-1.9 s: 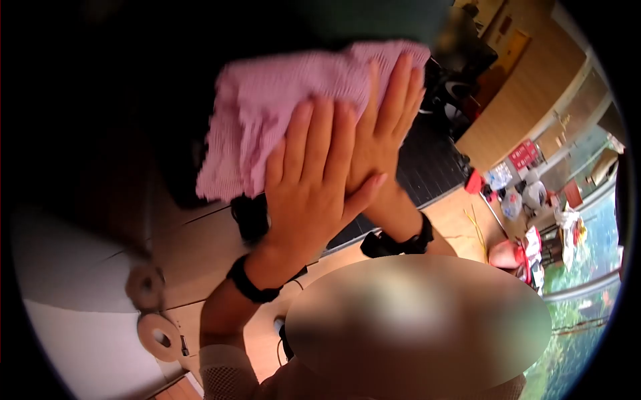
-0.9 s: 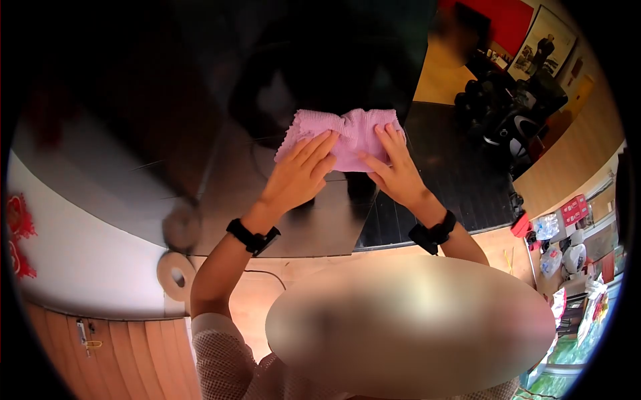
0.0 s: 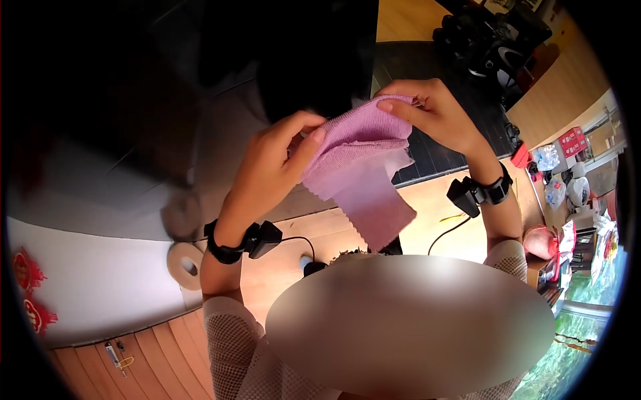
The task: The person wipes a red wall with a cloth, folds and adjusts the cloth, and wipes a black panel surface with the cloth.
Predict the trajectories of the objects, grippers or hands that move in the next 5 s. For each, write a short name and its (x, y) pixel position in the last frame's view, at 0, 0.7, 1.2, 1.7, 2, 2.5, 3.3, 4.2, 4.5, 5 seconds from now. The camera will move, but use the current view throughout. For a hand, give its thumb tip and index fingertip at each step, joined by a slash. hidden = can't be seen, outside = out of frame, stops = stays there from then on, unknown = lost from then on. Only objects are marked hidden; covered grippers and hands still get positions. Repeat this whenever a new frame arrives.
pink cloth: (361, 155) (341, 159) (340, 146) (339, 141) (349, 155) (358, 159) (335, 171) (276, 171) (311, 55) (337, 14)
left hand: (324, 136)/(323, 126) (319, 154)/(315, 113) (305, 145)/(294, 134) (288, 139)/(281, 124) (276, 146)/(304, 119) (274, 207)/(308, 172) (294, 193)/(287, 202) (245, 193)/(247, 179) (271, 85)/(272, 58) (296, 34)/(298, 5)
right hand: (386, 108)/(382, 106) (379, 98)/(370, 88) (381, 88)/(377, 90) (392, 73)/(393, 90) (402, 51)/(375, 78) (446, 97)/(366, 110) (392, 137)/(376, 127) (319, 138)/(305, 145) (355, 41)/(339, 36) (390, 1)/outside

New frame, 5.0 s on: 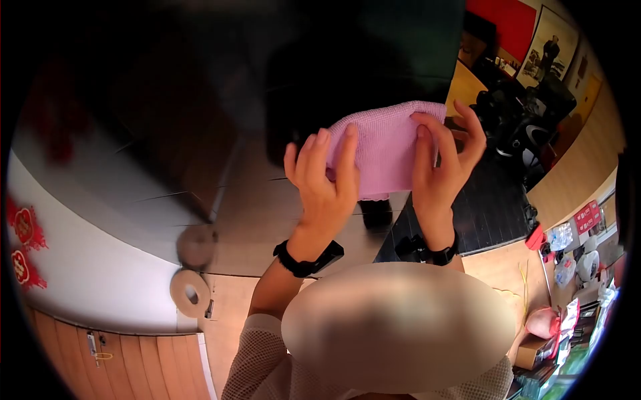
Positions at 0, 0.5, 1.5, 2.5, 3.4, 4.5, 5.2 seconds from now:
pink cloth: (383, 148) (377, 136) outside hidden (425, 62) (393, 141) (391, 124)
left hand: (344, 157)/(351, 134) (366, 156)/(353, 114) (389, 30)/outside unknown
right hand: (431, 136)/(423, 119) (388, 139)/(399, 104) outside unknown

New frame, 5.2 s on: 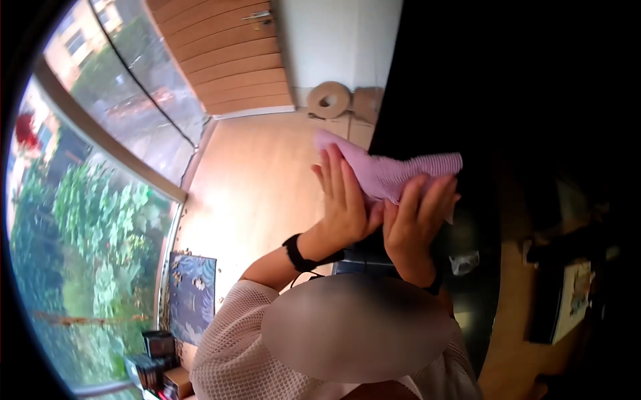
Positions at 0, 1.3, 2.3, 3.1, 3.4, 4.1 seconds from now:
pink cloth: (386, 178) (504, 204) (478, 201) (415, 201) (408, 232) (385, 217)
left hand: (386, 200)/(341, 163) (494, 223)/(494, 186) (469, 212)/(461, 172) (415, 217)/(387, 177) (403, 233)/(401, 217) (382, 222)/(375, 204)
right hand: (382, 201)/(399, 173) (510, 213)/(547, 199) (485, 226)/(530, 202) (426, 231)/(453, 203) (414, 250)/(430, 235) (389, 239)/(403, 220)

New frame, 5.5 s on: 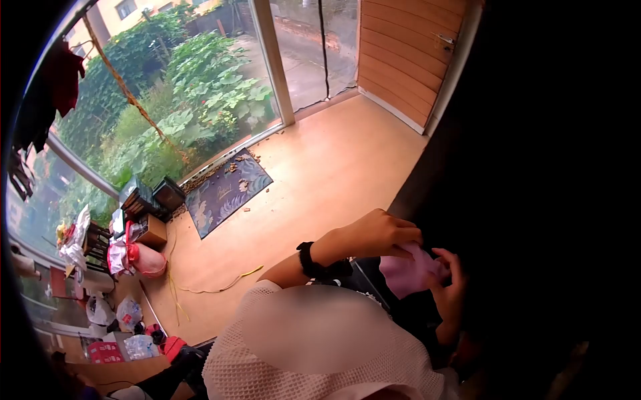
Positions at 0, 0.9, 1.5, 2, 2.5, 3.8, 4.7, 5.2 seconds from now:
pink cloth: (409, 270) (540, 282) (520, 167) (544, 45) hidden (585, 313) (488, 318) (457, 257)
left hand: (408, 256)/(416, 242) (528, 283)/(542, 265) (507, 171)/(519, 136) (528, 62)/(524, 10) unknown
right hand: (424, 277)/(439, 253) (536, 289)/(556, 275) (514, 167)/(540, 145) (532, 39)/(549, 14) unknown

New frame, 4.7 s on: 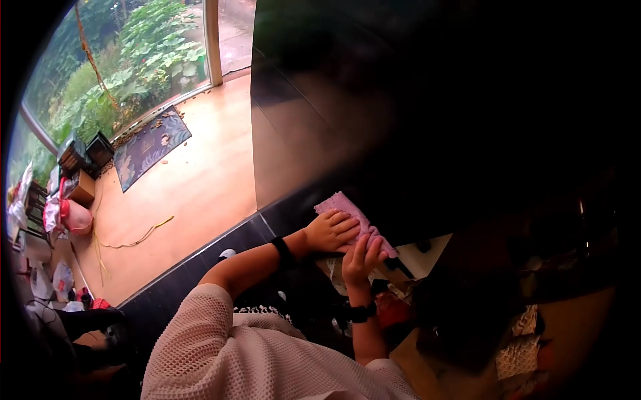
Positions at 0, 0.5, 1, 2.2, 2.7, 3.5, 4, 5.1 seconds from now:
pink cloth: (356, 225) (300, 142) (333, 139) (273, 108) (270, 147) (299, 179) (340, 155) (267, 159)
left hand: (352, 249)/(356, 230) (295, 156)/(302, 137) (330, 163)/(338, 138) (280, 126)/(269, 100) (271, 157)/(270, 140) (299, 193)/(305, 183) (351, 185)/(356, 153) (268, 172)/(271, 164)
right hand: (354, 245)/(361, 233) (293, 147)/(303, 133) (328, 155)/(344, 138) (267, 115)/(264, 95) (264, 150)/(264, 138) (295, 191)/(305, 178) (344, 171)/(361, 157) (263, 172)/(264, 161)

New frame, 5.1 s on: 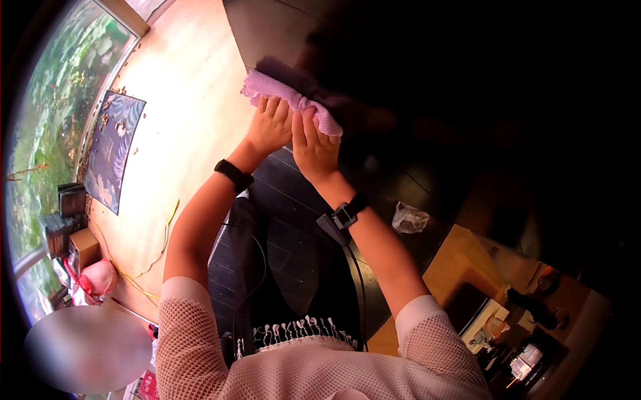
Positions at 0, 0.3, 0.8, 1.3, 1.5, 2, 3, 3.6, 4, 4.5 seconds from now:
pink cloth: (291, 101) (358, 155) (401, 198) (283, 119) (305, 130) (412, 189) hidden (449, 177) (426, 142) (440, 169)
left hand: (300, 120)/(301, 104) (366, 175)/(373, 163) (396, 208)/(412, 206) (285, 136)/(292, 128) (310, 153)/(316, 145) (401, 214)/(429, 217) unknown
right hand: (299, 131)/(295, 113) (370, 178)/(366, 167) (400, 215)/(411, 210) (296, 150)/(292, 132) (317, 164)/(318, 147) (388, 217)/(418, 208) unknown

